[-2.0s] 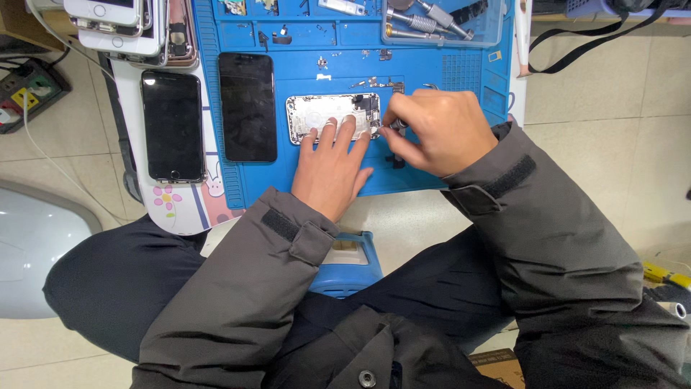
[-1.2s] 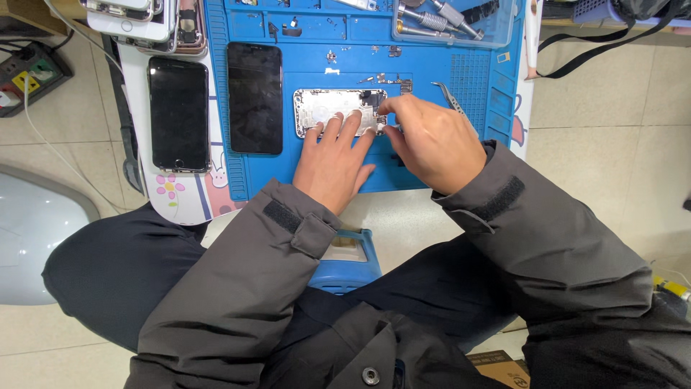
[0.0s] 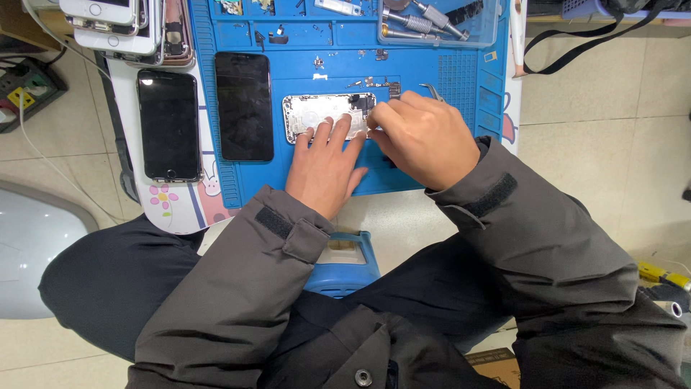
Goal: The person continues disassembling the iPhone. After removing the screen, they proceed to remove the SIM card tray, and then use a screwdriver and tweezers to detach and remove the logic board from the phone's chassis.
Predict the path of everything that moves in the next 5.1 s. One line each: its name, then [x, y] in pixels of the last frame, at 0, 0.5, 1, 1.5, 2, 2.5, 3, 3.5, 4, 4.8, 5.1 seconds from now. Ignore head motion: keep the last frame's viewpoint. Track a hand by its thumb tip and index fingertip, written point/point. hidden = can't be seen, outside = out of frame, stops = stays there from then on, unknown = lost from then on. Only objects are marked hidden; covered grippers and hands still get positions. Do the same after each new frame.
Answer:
blue precision screwdriver: hidden hidden [378, 133] [378, 133] [380, 134] [403, 120] [432, 98] [430, 97] [471, 2] [447, 7] [447, 7]
curved metal tweezers: [435, 94] [435, 94] [435, 94] [435, 94] [435, 94] [435, 94] [435, 94] [435, 94] [435, 94] [435, 94] [442, 131]
left hand: [363, 170]/[361, 138] [363, 171]/[361, 138] [362, 170]/[360, 138] [362, 170]/[361, 138] [361, 170]/[362, 138] [367, 165]/[362, 125] [367, 132]/[364, 126] [369, 134]/[367, 129] [360, 139]/[358, 137] [358, 147]/[356, 146] [349, 153]/[348, 153]
right hand: [380, 130]/[378, 126] [383, 134]/[376, 128] [378, 137]/[377, 123] [385, 136]/[378, 124] [386, 136]/[380, 127] [395, 125]/[393, 113] [415, 90]/[434, 77] [412, 89]/[429, 79] [466, 6]/outside [465, 15]/[464, 14] [449, 114]/[453, 108]

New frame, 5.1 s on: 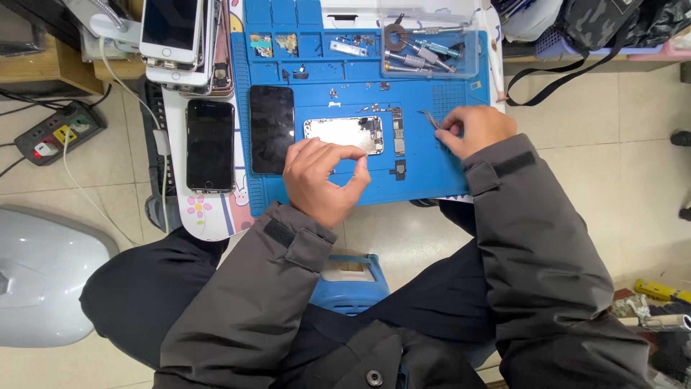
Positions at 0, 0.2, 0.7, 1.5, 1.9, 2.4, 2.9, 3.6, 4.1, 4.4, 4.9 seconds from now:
curved metal tweezers: [437, 129] [442, 116] [462, 122] [442, 142] [437, 143] [433, 141] [431, 143] [346, 194] [346, 195] [345, 193] [351, 191]
left hand: [362, 159]/[362, 159] [360, 160]/[361, 160] [362, 172]/[363, 170] [378, 176]/[381, 175] [380, 177]/[385, 176] [379, 176]/[383, 179] [366, 169]/[371, 163] [318, 131]/[320, 128] [321, 133]/[324, 133] stops
right hand: [444, 133]/[447, 128] [446, 122]/[454, 122] [449, 134]/[449, 108] [426, 151]/[422, 162] [420, 149]/[418, 161] [415, 147]/[412, 161] [418, 147]/[413, 159] [331, 196]/[326, 188] [329, 193]/[322, 189] [329, 194]/[324, 187] [334, 189]/[330, 186]

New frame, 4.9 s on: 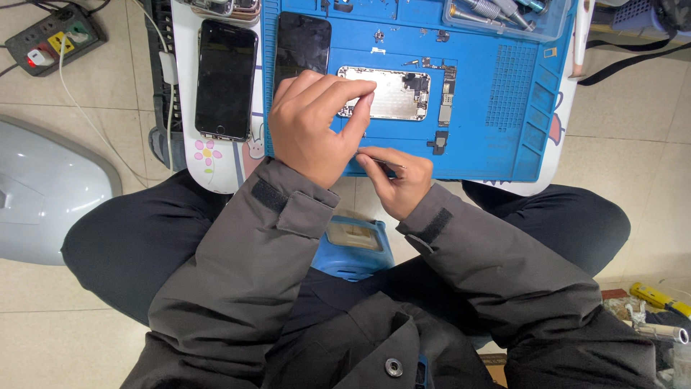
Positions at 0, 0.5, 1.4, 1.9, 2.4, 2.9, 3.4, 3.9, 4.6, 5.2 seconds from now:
curved metal tweezers: [385, 166] [386, 166] [386, 166] [385, 166] [386, 166] [504, 103] [500, 75] [461, 99] [445, 111] [437, 111]
left hand: [367, 90]/[373, 91] [369, 93]/[373, 88] [370, 92]/[374, 89] [370, 93]/[375, 88] [368, 94]/[374, 88] [401, 127]/[401, 116] [408, 146]/[409, 111] [406, 147]/[412, 111] [407, 144]/[408, 118] [405, 145]/[408, 118]
right hand: [362, 158]/[357, 153] [362, 159]/[357, 152] [363, 157]/[358, 151] [363, 157]/[357, 152] [364, 158]/[358, 151] [489, 95]/[486, 92] [501, 93]/[492, 64] [458, 104]/[450, 91] [444, 112]/[443, 110] [443, 115]/[437, 111]

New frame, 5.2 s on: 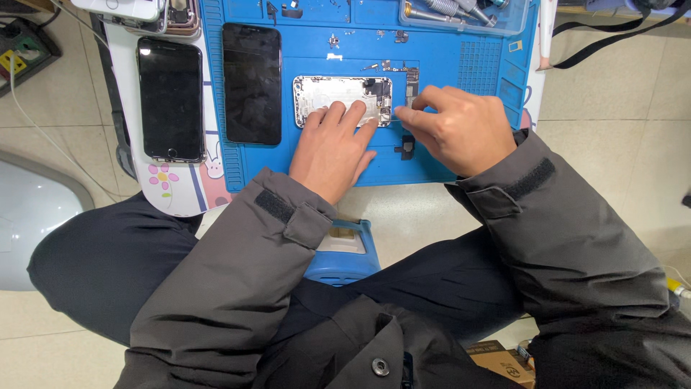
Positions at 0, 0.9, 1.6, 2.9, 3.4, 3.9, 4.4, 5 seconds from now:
curved metal tweezers: [401, 116] [402, 118] [397, 120] [403, 117] [407, 118] [406, 118] [419, 115] [410, 117]

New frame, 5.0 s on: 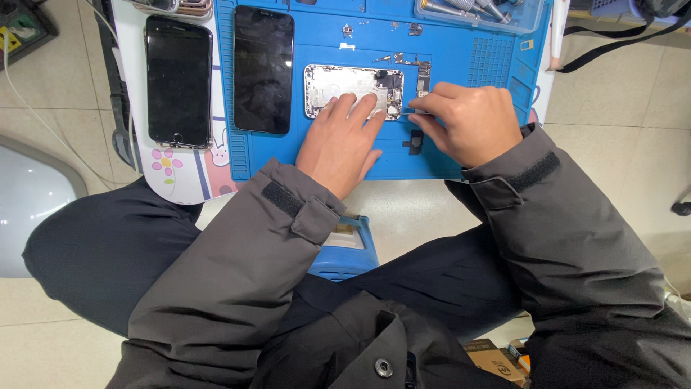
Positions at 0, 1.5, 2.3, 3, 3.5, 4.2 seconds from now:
curved metal tweezers: [420, 112] [407, 109] [402, 107] [424, 71] [391, 20] [403, 10]
small silver metal bracket: hidden [375, 98] [376, 99] [378, 104] [379, 108] [349, 92]
left hand: [376, 152]/[380, 117] [370, 101]/[368, 82] [378, 109]/[372, 85] [388, 115]/[380, 90] [384, 119]/[379, 99] [357, 99]/[352, 81]
right hand: [418, 113]/[416, 107] [412, 108]/[406, 98] [412, 109]/[408, 106] [426, 73]/[422, 68] [377, 16]/[379, 13] [380, 8]/[386, 4]

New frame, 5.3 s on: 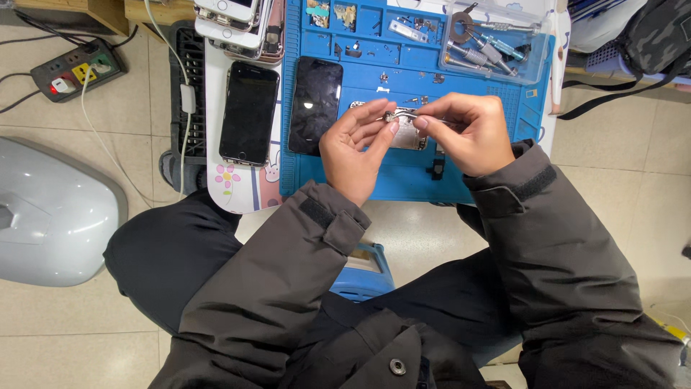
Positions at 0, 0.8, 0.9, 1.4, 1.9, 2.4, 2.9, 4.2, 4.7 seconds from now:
blue precision screwdriver: [499, 45] [499, 45] [499, 45] [499, 45] [499, 45] [499, 45] [499, 47] [459, 119] [458, 117]
curved metal tweezers: [428, 118] [378, 50] [379, 52] [458, 70] [501, 133] [510, 143] [510, 143] hidden hidden
small silver metal bracket: [390, 117] [349, 50] stops
left hand: [396, 125]/[387, 101] [411, 140]/[407, 121] [411, 139]/[406, 120] [420, 144]/[422, 131] [412, 150]/[409, 139] [413, 147]/[412, 119] [410, 147]/[416, 127] stops
right hand: [416, 114]/[413, 114] [367, 49]/[370, 50] [368, 52]/[372, 52] [442, 67]/[445, 63] [500, 135]/[501, 131] [509, 95]/[512, 96] [507, 54]/[515, 48] [447, 121]/[452, 112] [445, 119]/[449, 112]

